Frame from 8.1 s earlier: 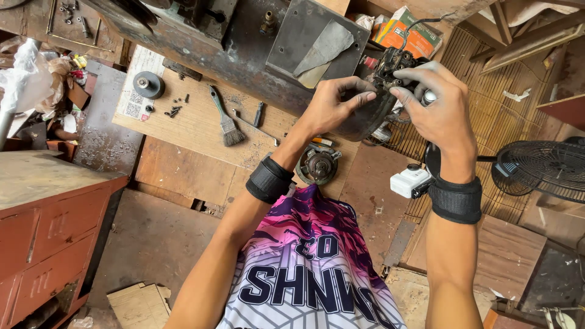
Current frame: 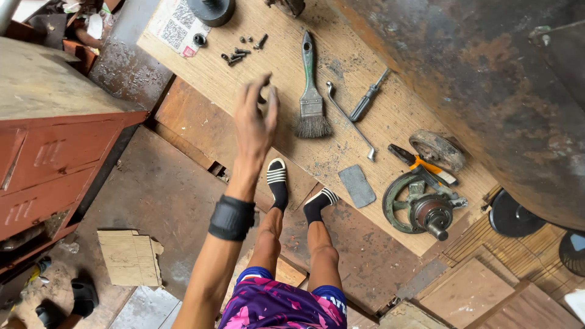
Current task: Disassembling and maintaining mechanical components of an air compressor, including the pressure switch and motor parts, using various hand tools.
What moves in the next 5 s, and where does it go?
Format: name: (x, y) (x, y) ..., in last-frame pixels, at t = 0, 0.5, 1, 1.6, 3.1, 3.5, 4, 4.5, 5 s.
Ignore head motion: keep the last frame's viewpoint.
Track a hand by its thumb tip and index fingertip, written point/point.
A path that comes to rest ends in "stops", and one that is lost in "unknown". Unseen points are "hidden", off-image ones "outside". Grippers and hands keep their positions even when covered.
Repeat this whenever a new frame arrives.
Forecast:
orange-handled pliers: (422, 164) (422, 164) (422, 164) (467, 205) outside outside outside outside outside
left hand: (275, 93)/(270, 75) (379, 139)/(382, 123) (402, 173)/(414, 158) (444, 206)/(474, 200) outside outside outside outside outside

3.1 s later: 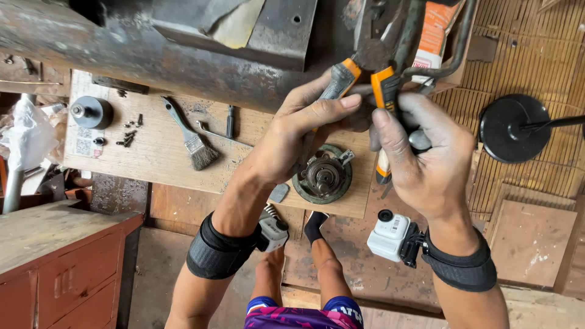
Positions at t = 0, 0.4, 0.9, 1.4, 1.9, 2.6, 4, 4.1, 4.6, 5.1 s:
orange-handled pliers: (364, 78) (359, 81) (357, 83) (355, 89) (345, 94) (315, 95) (326, 95) (326, 97) (313, 97) (302, 102)
gray-handled screwdriver: (411, 149) (424, 168) (419, 194) (403, 215) (414, 218) (271, 109) (308, 60) (364, 88) (251, 176) (229, 129)
left hand: (349, 103)/(368, 88) (337, 98)/(368, 84) (336, 99)/(362, 97) (342, 103)/(370, 113) (329, 103)/(358, 104) (294, 93)/(326, 98) (302, 97)/(331, 95) (303, 98)/(330, 97) (288, 100)/(317, 104) (274, 101)/(309, 103)
right hand: (380, 118)/(377, 111) (379, 125)/(372, 122) (373, 126)/(365, 130) (369, 129)/(359, 131) (361, 137)/(365, 143) (270, 58)/(325, 61) (325, 65)/(347, 42) (372, 91)/(384, 61) (277, 178)/(286, 160) (251, 155)/(248, 143)

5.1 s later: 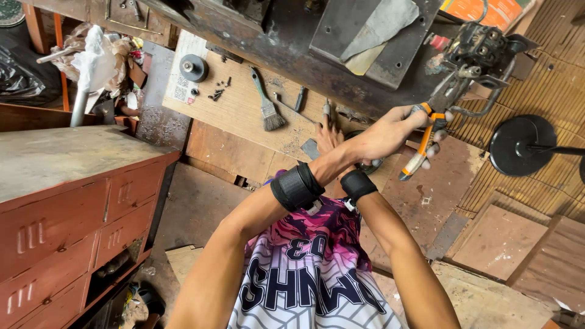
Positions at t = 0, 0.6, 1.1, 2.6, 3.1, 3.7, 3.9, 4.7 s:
silver offset ring wrench: (296, 111) (298, 120) (436, 174) (544, 136) (513, 135) (492, 133) (494, 131) (537, 97)
right hand: (322, 138)/(321, 127) (311, 133)/(310, 119) (436, 184)/(438, 179) (553, 149)/(555, 142) (493, 191)/(511, 142) (501, 143)/(497, 136) (507, 136)/(494, 135) (562, 97)/(546, 95)

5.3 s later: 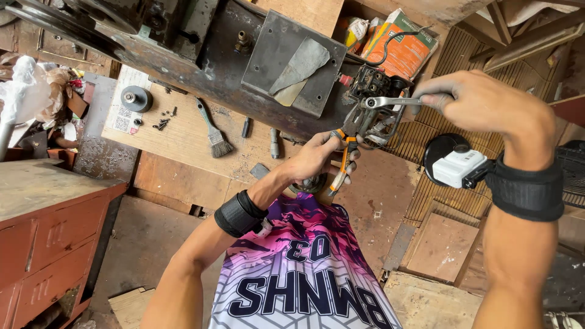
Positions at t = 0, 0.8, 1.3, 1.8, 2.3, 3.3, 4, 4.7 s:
orange-handled pliers: (346, 139) (332, 136) (326, 136) (316, 132) (313, 133) (327, 131) (327, 133) (336, 129)
silver offset ring wrench: (416, 101) (401, 99) (373, 89) (369, 90) (370, 92) (375, 86) (377, 96) (390, 97)
left hand: (342, 137)/(359, 140) (347, 127)/(365, 130) (347, 120)/(362, 124) (338, 115)/(351, 125) (336, 117)/(352, 127) (363, 124)/(366, 127) (361, 127)/(365, 132) (369, 123)/(372, 127)
right hand: (433, 104)/(414, 105) (384, 102)/(401, 114) (360, 78)/(378, 95) (363, 75)/(375, 90) (356, 86)/(375, 92) (359, 78)/(377, 87) (360, 84)/(380, 96) (369, 85)/(384, 94)

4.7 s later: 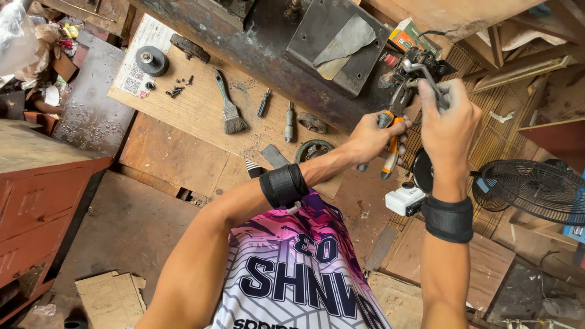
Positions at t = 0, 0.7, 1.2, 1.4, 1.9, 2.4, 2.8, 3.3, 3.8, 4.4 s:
orange-handled pliers: (395, 119) (379, 122) (339, 133) (300, 140) (261, 123) (262, 119) (259, 126) stops
silver offset ring wrench: (440, 98) (421, 95) (425, 96) (431, 100) (449, 114) (410, 132) (328, 151) (294, 138) (289, 132) (289, 132)
green-handled paintbrush: (228, 104) (228, 104) (228, 104) (228, 104) (228, 104) (228, 104) (228, 104) (240, 121) (279, 120) (436, 114)
left hand: (408, 122)/(408, 127) (393, 122)/(397, 128) (355, 131)/(347, 143) (314, 137)/(314, 143) (266, 125)/(265, 126) (266, 130)/(254, 112) (258, 135)/(252, 120) (244, 136)/(230, 127) (265, 157)/(263, 145) (387, 118)/(401, 62)
right hand: (425, 82)/(435, 94) (410, 84)/(425, 91) (409, 92)/(426, 102) (418, 95)/(434, 98) (437, 110)/(439, 98) (410, 128)/(434, 103) (329, 156)/(327, 140) (291, 150)/(294, 125) (283, 157)/(280, 139) (388, 112)/(394, 100)

